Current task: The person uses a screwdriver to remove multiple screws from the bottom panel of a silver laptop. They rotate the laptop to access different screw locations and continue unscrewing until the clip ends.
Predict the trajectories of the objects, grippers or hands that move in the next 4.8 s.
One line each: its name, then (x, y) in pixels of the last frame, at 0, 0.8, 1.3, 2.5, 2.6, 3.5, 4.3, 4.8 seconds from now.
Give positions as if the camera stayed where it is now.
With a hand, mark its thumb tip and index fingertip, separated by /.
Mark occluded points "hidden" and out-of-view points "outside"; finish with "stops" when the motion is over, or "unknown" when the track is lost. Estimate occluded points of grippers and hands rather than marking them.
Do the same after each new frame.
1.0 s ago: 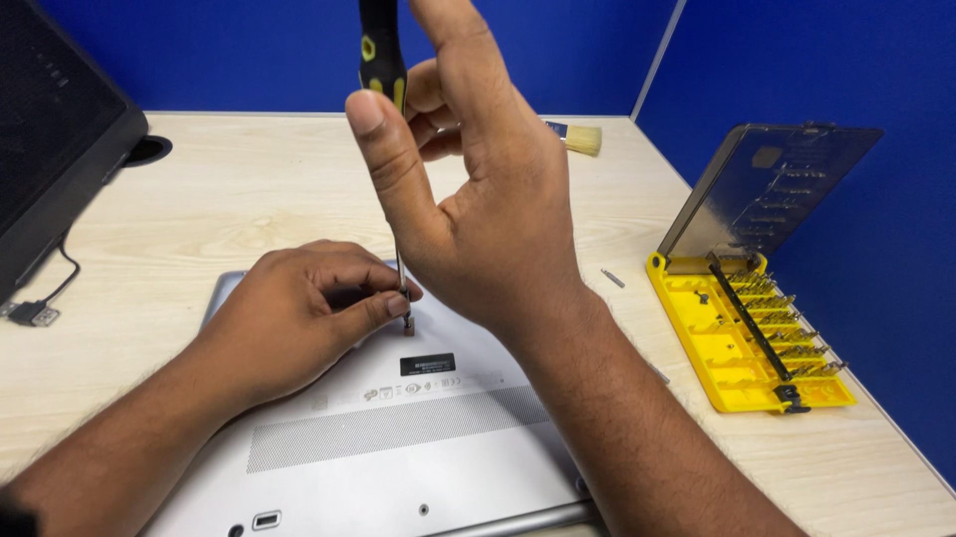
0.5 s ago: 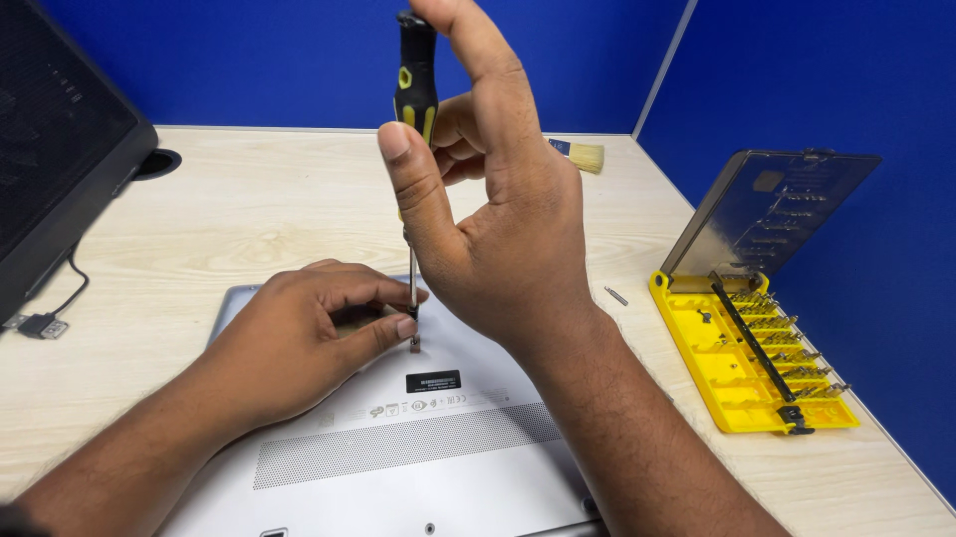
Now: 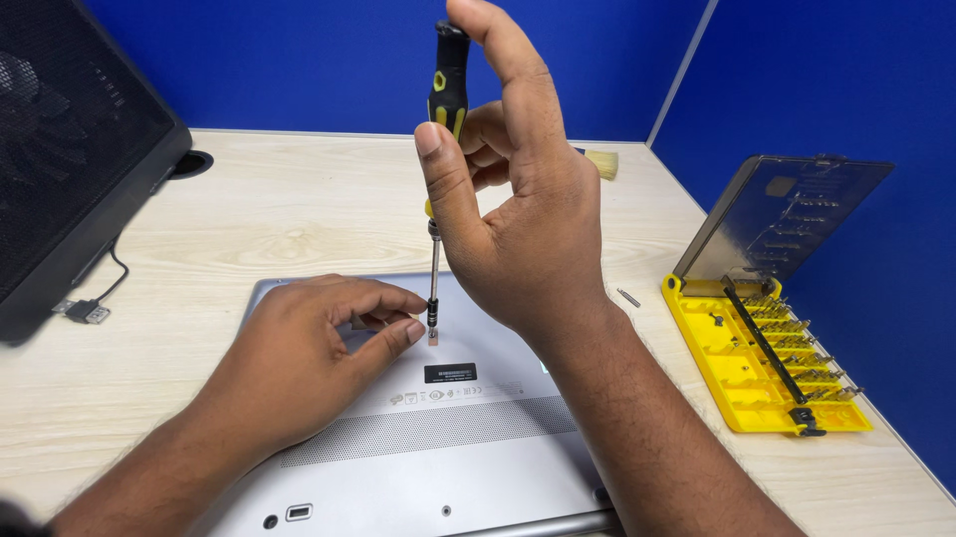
yellow and black screwdriver: (438, 206) (433, 211) (434, 213) (409, 145) (412, 145) (406, 146) (392, 152) (389, 153)
left hand: (425, 337)/(417, 323) (431, 318)/(447, 298) (433, 320)/(453, 311) (418, 287)/(427, 287) (418, 287)/(427, 289) (409, 285)/(424, 283) (399, 285)/(416, 283) (395, 286)/(413, 287)
right hand: (429, 135)/(483, 31) (415, 136)/(473, 27) (415, 136)/(470, 35) (450, 330)/(463, 324) (440, 342)/(455, 335) (460, 341)/(463, 337) (456, 342)/(459, 338) (453, 345)/(457, 343)

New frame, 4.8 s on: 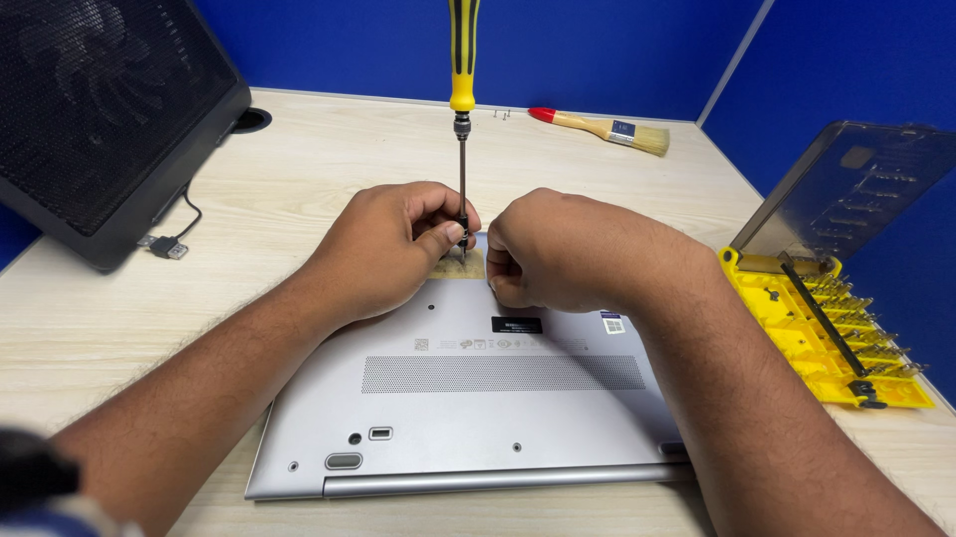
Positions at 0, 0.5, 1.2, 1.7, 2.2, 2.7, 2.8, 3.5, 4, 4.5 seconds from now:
yellow and black screwdriver: (462, 97) (459, 98) (472, 117) (480, 115) (465, 86) (476, 73) (482, 75) (491, 139) (496, 116) (515, 86)
left hand: (456, 232)/(471, 236) (455, 232)/(467, 235) (486, 259)/(487, 255) (488, 256)/(491, 252) (466, 225)/(471, 228) (463, 214)/(480, 221) (465, 216)/(479, 222) (469, 227)/(487, 232) (474, 227)/(492, 230) (458, 192)/(470, 201)
right hand: (512, 292)/(515, 291) (490, 290)/(512, 293) (481, 156)/(485, 133) (468, 176)/(468, 158) (641, 123)/(624, 137) (722, 332)/(725, 331) (726, 348)/(725, 344) (633, 487)/(649, 367) (623, 460)/(609, 421) (593, 446)/(513, 397)

